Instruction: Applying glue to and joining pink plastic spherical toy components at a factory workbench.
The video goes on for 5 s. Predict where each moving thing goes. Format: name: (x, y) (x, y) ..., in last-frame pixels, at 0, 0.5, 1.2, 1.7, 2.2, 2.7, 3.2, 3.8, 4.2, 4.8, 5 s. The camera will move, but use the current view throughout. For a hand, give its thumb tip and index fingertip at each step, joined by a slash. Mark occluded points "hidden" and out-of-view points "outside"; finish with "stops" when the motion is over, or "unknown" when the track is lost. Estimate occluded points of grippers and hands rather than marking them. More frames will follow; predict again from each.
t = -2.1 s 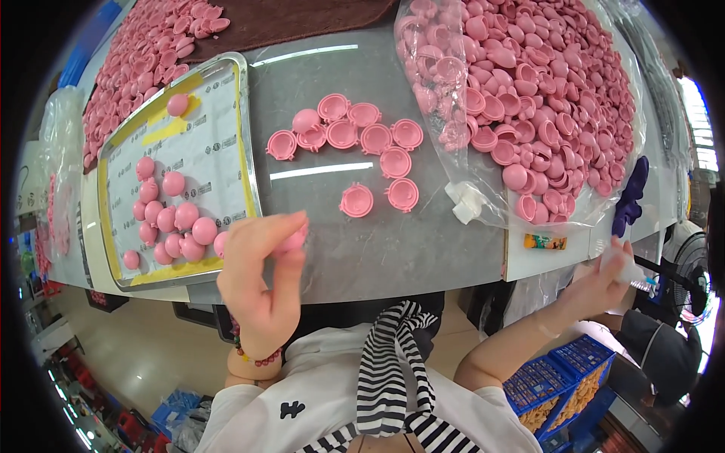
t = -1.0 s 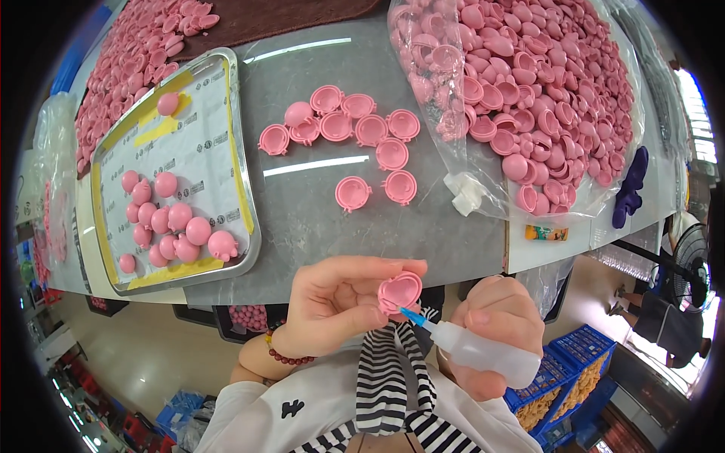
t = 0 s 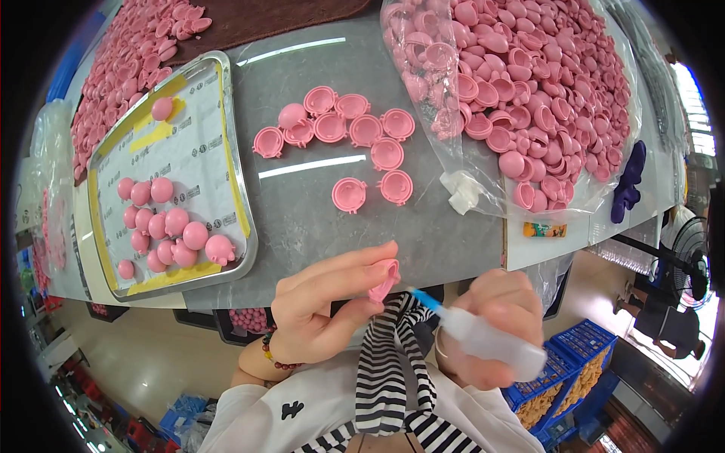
glue bottle with blue nozzle: (492, 342) (614, 214) (609, 216) (609, 216) (609, 216) (613, 214) (590, 262) (443, 305) (475, 344) (458, 361) (443, 351)
pink toy half-shell with tabs: (384, 280) (370, 310) (373, 282) (392, 296) (384, 301) (355, 323) (234, 234) (168, 170) stops
pink toy half-shell with tabs: (349, 195) (349, 195) (349, 195) (349, 195) (349, 195) (349, 195) (349, 195) (373, 280) (382, 285) stops
pink domed toy half-shell: hidden hidden (515, 210) (403, 293) (388, 306) (344, 328) (228, 238) (164, 172) (164, 172) (164, 172) hidden
left hand: (378, 304)/(383, 267) (338, 314)/(372, 266) (373, 315)/(372, 254) (391, 315)/(394, 273) (395, 340)/(399, 282) (329, 346)/(389, 294) (199, 225)/(186, 196) (376, 309)/(386, 280) (370, 322)/(371, 258) (376, 311)/(377, 257) (376, 312)/(376, 259)
right hand: (496, 401)/(494, 301) (607, 210)/(621, 213) (498, 225)/(523, 193) (407, 299)/(412, 279) (546, 274)/(555, 272) (608, 208)/(621, 206) (606, 269)/(607, 235) (468, 323)/(447, 257) (491, 392)/(497, 295) (480, 421)/(470, 309) (469, 415)/(462, 298)

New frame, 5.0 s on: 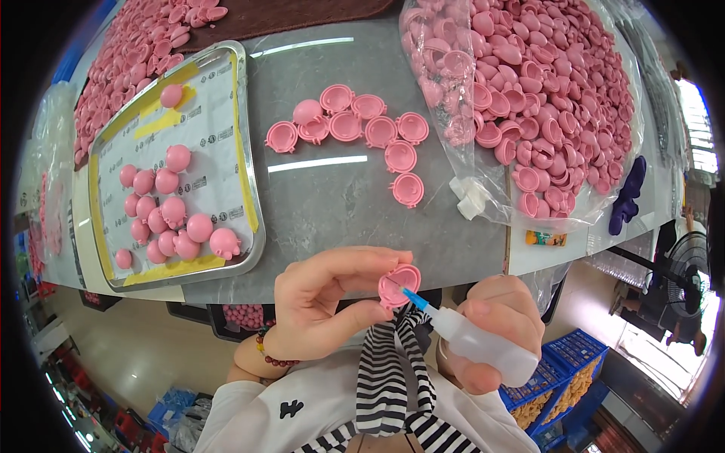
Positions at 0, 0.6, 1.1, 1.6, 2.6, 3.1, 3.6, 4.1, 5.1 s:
glue bottle with blue nozzle: (481, 344) (523, 337) (615, 224) (615, 229) (615, 229) (615, 229) (615, 229) (615, 229) (485, 285)
pink toy half-shell with tabs: (399, 287) (398, 274) (388, 303) (386, 293) (385, 275) (399, 297) (388, 317) (352, 314) (218, 179)
pink toy half-shell with tabs: (408, 189) (408, 189) (408, 189) (408, 189) (408, 189) (408, 189) (408, 189) (408, 189) (420, 259)
pink domed toy half-shell: hidden hidden hidden hidden (417, 288) (409, 297) (392, 320) (350, 316) (216, 179)
left hand: (387, 312)/(391, 259) (384, 303)/(388, 275) (352, 324)/(384, 264) (376, 334)/(370, 267) (380, 299)/(379, 252) (407, 323)/(411, 270) (382, 350)/(403, 286) (350, 363)/(367, 290) (411, 288)/(421, 285)
right hand: (478, 414)/(475, 300) (526, 381)/(539, 300) (607, 224)/(619, 224) (603, 232)/(628, 243) (416, 287)/(423, 260) (405, 301)/(419, 288) (447, 305)/(456, 304) (606, 220)/(624, 230) (479, 298)/(472, 253)

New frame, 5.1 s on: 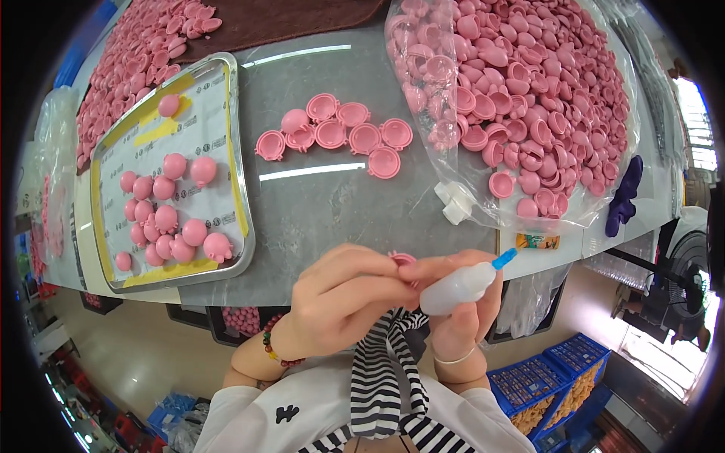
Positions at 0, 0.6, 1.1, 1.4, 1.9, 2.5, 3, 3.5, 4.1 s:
glue bottle with blue nozzle: (460, 288) (472, 296) (460, 357) (460, 355) (462, 341) (616, 242) (606, 231) stops
pink toy half-shell with tabs: (402, 263) (389, 292) (385, 285) (389, 286) (385, 288) (363, 300) (333, 293) (375, 283) (382, 279)
pink domed toy half-shell: (501, 185) (501, 185) (501, 185) (501, 185) (501, 185) (501, 185) (501, 185) (402, 246) (409, 292)
left hand: (396, 292)/(404, 289) (378, 316)/(381, 260) (373, 310)/(381, 260) (376, 311)/(383, 260) (378, 316)/(385, 268) (344, 310)/(359, 269) (299, 308)/(347, 248) (363, 310)/(368, 252) (378, 307)/(381, 260)
right hand: (461, 301)/(455, 257) (482, 322)/(490, 258) (459, 418)/(457, 316) (454, 411)/(451, 312) (465, 406)/(456, 299) (616, 237)/(629, 239) (615, 247)/(633, 266) (418, 266)/(418, 237) (412, 292)/(418, 265)

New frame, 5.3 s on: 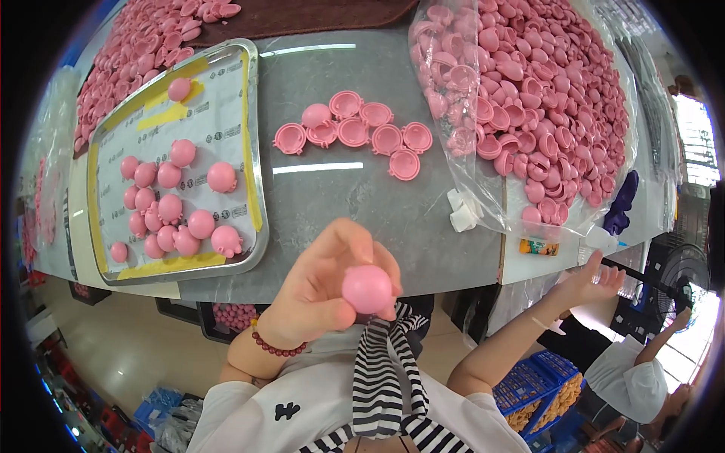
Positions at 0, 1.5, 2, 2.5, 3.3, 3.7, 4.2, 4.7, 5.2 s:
glue bottle with blue nozzle: (602, 240) (472, 305) (510, 343) (490, 355) (487, 335) (605, 245) (601, 238) stops
pink toy half-shell with tabs: (367, 289) (185, 183) stops
pink toy half-shell with tabs: (290, 138) (423, 273) (413, 289) (411, 289) (401, 277) (403, 302) (415, 301) (413, 291) (411, 291)
pink domed toy half-shell: (367, 289) (191, 181) hidden hidden hidden hidden hidden hidden hidden
pink domed toy half-shell: hidden hidden hidden (536, 191) (536, 191) (536, 191) (536, 191) (436, 303) (417, 293)
left hand: (324, 320)/(374, 271) (406, 304)/(419, 296) (390, 313)/(406, 260) (394, 320)/(401, 264) (394, 303)/(401, 267) (376, 321)/(411, 271) (402, 327)/(406, 281) (398, 317)/(403, 266) (411, 325)/(415, 270)
right hand: (603, 252)/(620, 269) (460, 332)/(454, 284) (491, 407)/(495, 314) (478, 421)/(475, 323) (485, 401)/(478, 306) (604, 243)/(616, 244) (579, 226)/(607, 223) (425, 310)/(444, 287) (409, 303)/(427, 284)

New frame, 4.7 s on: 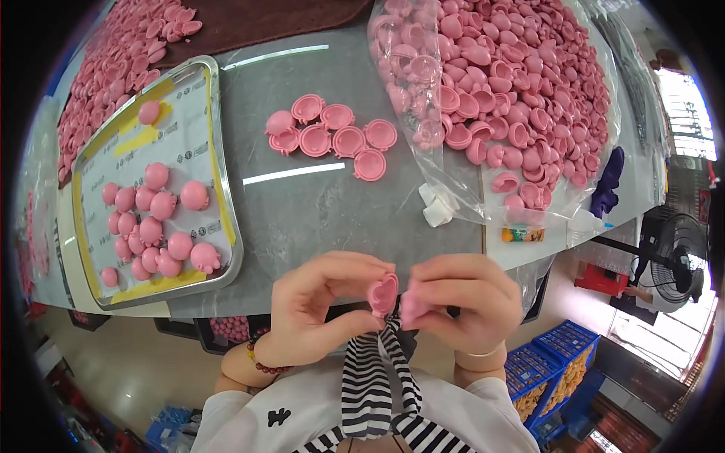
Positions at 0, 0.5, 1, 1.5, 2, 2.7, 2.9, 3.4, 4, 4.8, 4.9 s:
glue bottle with blue nozzle: (587, 224) (587, 224) (587, 224) (588, 221) (574, 266) (438, 299) (458, 292) (461, 353) (454, 347) (587, 239) (598, 226)
pink toy half-shell with tabs: (384, 294) (384, 295) (370, 304) (334, 313) (239, 274) (164, 232) stops
pink toy half-shell with tabs: (280, 122) (280, 122) (280, 122) (280, 122) (280, 122) (373, 284) (368, 284) (372, 289) (370, 294) (335, 315) (327, 328)
pink domed toy half-shell: (412, 304) (394, 295) (372, 307) (328, 315) (242, 279) (162, 234) hidden hidden hidden hidden hidden
left hand: (377, 320)/(376, 269) (391, 327)/(389, 272) (378, 333)/(386, 286) (323, 348)/(351, 293) (234, 227)/(232, 189) (372, 300)/(377, 283) (360, 310)/(359, 249) (361, 317)/(361, 261) (369, 330)/(361, 269) (322, 335)/(309, 293) (304, 342)/(308, 294)
right hand: (404, 311)/(419, 287) (390, 304)/(403, 285) (399, 312)/(407, 306) (583, 216)/(597, 221) (577, 264)/(577, 242) (425, 322)/(410, 280) (454, 320)/(433, 257) (438, 400)/(446, 315) (456, 406)/(443, 308) (588, 236)/(601, 235) (594, 225)/(605, 227)

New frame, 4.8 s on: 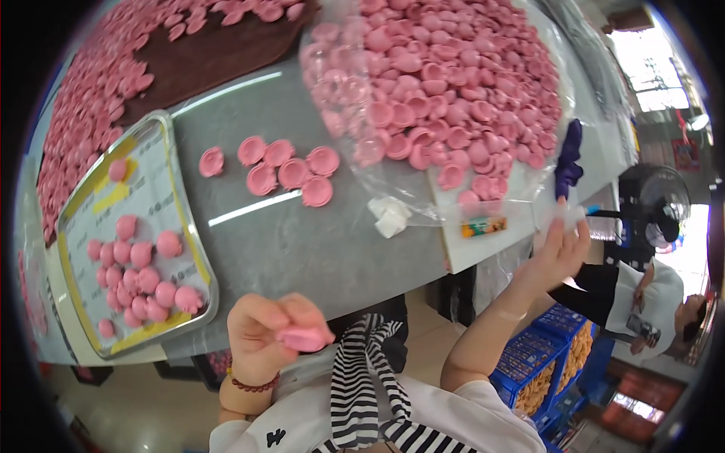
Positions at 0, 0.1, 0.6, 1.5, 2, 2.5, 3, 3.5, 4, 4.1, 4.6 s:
glue bottle with blue nozzle: (562, 220) (573, 204) (562, 196) (562, 196) (562, 196) (562, 196) (562, 196) (562, 196) (566, 193) (574, 202) (468, 284)
pink toy half-shell with tabs: (301, 337) (297, 351) (321, 330) (279, 316) (282, 294) (315, 310) (307, 320) (224, 310) (149, 262) (139, 260) (123, 260)
pink toy half-shell with tabs: (212, 162) (212, 162) (212, 162) (212, 162) (212, 162) (212, 162) (212, 162) (212, 162) (212, 162) (212, 162) (265, 265)
pink domed toy half-shell: hidden hidden hidden (418, 245) (338, 270) (325, 309) (319, 320) (224, 309) (149, 261) (139, 260) (123, 260)
left hand: (296, 357)/(276, 319) (280, 365)/(275, 321) (312, 361)/(301, 299) (272, 343)/(261, 285) (295, 321)/(269, 273) (330, 329)/(316, 287) (334, 344)/(320, 300) (193, 319)/(252, 287) (173, 277)/(158, 251) (157, 269)/(144, 242) (267, 273)/(262, 257)
right hand: (561, 217)/(576, 214) (568, 204)/(581, 204) (510, 170)/(522, 145) (425, 255)/(414, 220) (355, 285)/(346, 254) (337, 311)/(328, 285) (341, 330)/(332, 322) (559, 242)/(579, 240) (562, 193)/(564, 192) (568, 198)/(567, 199) (469, 292)/(455, 266)

